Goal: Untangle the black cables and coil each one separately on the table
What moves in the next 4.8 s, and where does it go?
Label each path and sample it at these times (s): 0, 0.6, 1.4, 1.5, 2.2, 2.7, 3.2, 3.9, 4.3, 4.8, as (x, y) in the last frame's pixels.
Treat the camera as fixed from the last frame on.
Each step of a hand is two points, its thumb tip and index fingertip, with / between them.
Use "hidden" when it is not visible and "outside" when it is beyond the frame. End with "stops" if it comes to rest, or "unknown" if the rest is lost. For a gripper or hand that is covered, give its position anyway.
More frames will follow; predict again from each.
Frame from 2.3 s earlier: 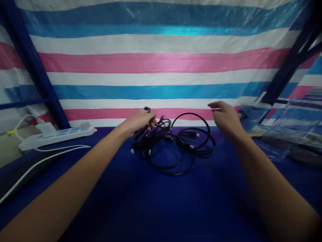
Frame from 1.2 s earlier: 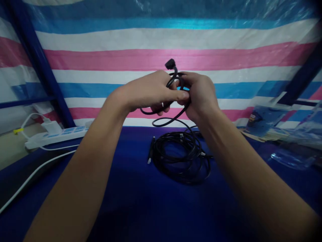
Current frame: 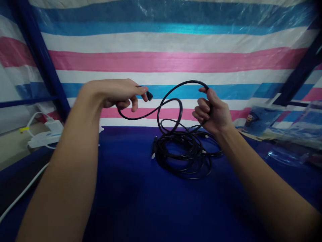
black HDMI cable: (170, 104) (168, 111) (187, 128) (182, 121) (179, 106) (178, 109) (166, 109) (164, 110) (162, 93) (175, 97)
left hand: (151, 93)/(148, 101) (174, 88)/(174, 94) (193, 110)/(193, 115) (191, 94)/(190, 108) (158, 88)/(158, 84) (197, 116)/(204, 101) (189, 89)/(188, 92) (178, 95)/(172, 108) (165, 65)/(162, 81) (170, 72)/(160, 87)
right hand: (207, 88)/(200, 92) (189, 93)/(184, 104) (191, 91)/(187, 102) (192, 90)/(190, 100) (205, 88)/(208, 102) (192, 105)/(193, 105) (181, 97)/(174, 92) (168, 110)/(164, 115) (165, 112)/(160, 135) (207, 98)/(200, 95)

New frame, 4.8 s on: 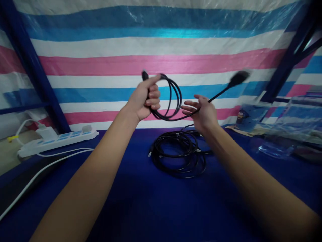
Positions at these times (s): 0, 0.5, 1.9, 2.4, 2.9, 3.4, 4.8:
black HDMI cable: (166, 98) (161, 123) (157, 137) (116, 162) (122, 162) (127, 156) (153, 167)
left hand: (160, 75)/(150, 89) (177, 118)/(169, 121) (165, 134)/(162, 135) (114, 155)/(114, 153) (120, 149)/(118, 148) (129, 157)/(123, 163) (151, 157)/(143, 164)
right hand: (197, 98)/(191, 96) (174, 116)/(168, 112) (170, 124)/(165, 109) (128, 159)/(126, 158) (136, 153)/(133, 147) (143, 157)/(140, 155) (161, 164)/(162, 160)

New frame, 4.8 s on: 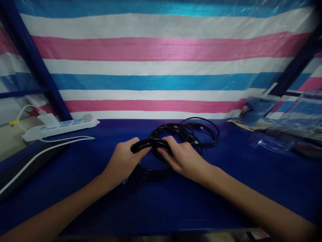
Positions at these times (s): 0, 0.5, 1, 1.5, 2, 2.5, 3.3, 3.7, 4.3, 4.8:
black HDMI cable: (152, 155) (137, 121) (137, 123) (136, 117) (135, 125) (126, 107) (144, 123) (148, 126) (140, 127) (140, 127)
left hand: (151, 145)/(142, 152) (139, 121)/(130, 122) (135, 116)/(130, 112) (159, 115)/(158, 114) (147, 137)/(147, 130) (119, 92)/(121, 94) (140, 116)/(139, 119) (140, 121)/(141, 125) (132, 123)/(131, 123) (129, 122)/(132, 118)
right hand: (160, 152)/(161, 149) (142, 118)/(145, 118) (141, 113)/(144, 114) (182, 131)/(182, 126) (177, 115)/(176, 112) (160, 124)/(160, 122) (151, 126)/(152, 126) (155, 121)/(158, 125) (147, 121)/(149, 122) (152, 118)/(156, 119)

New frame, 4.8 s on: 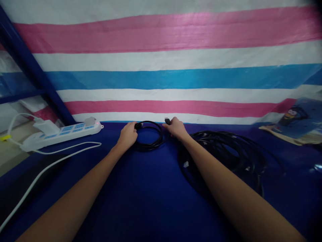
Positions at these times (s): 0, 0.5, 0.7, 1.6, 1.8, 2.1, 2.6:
left hand: (135, 129)/(138, 123) (139, 129)/(141, 120) (139, 127)/(140, 121) (135, 137)/(138, 127) (135, 133)/(136, 128) (142, 130)/(140, 127) (167, 141)/(172, 138)
right hand: (163, 124)/(167, 125) (158, 123)/(158, 130) (155, 124)/(158, 128) (161, 129)/(160, 128) (162, 127)/(160, 128) (162, 125)/(162, 126) (197, 165)/(203, 164)

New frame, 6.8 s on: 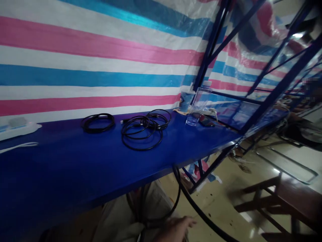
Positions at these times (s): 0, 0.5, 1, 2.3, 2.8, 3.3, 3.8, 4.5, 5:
black HDMI cable: (176, 195) (151, 165) (113, 120) (108, 121) (69, 90) (109, 95) (111, 99) (108, 122) (102, 126)

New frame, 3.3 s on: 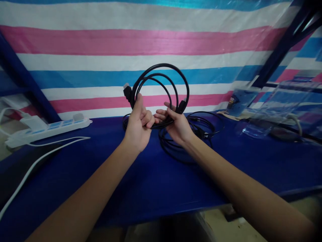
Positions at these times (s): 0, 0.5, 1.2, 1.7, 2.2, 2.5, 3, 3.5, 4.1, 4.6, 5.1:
black HDMI cable: (160, 95) (162, 100) (155, 127) (149, 131) (147, 129) (146, 132) (146, 131) (148, 136) (157, 119) (149, 126) (146, 133)
left hand: (140, 94)/(142, 119) (146, 96)/(142, 114) (148, 101)/(144, 119) (156, 123)/(144, 134) (138, 119)/(132, 129) (141, 116)/(138, 130) (138, 116)/(137, 127) (148, 127)/(140, 132) (145, 120)/(149, 114) (147, 127)/(131, 134) (144, 125)/(127, 139)
right hand: (166, 109)/(165, 104) (169, 111)/(169, 101) (166, 118)/(162, 107) (165, 119)/(161, 113) (155, 122)/(154, 124) (155, 119)/(157, 120) (169, 104)/(165, 110) (150, 124)/(160, 131) (170, 106)/(176, 119) (154, 118)/(155, 122) (153, 124)/(155, 130)

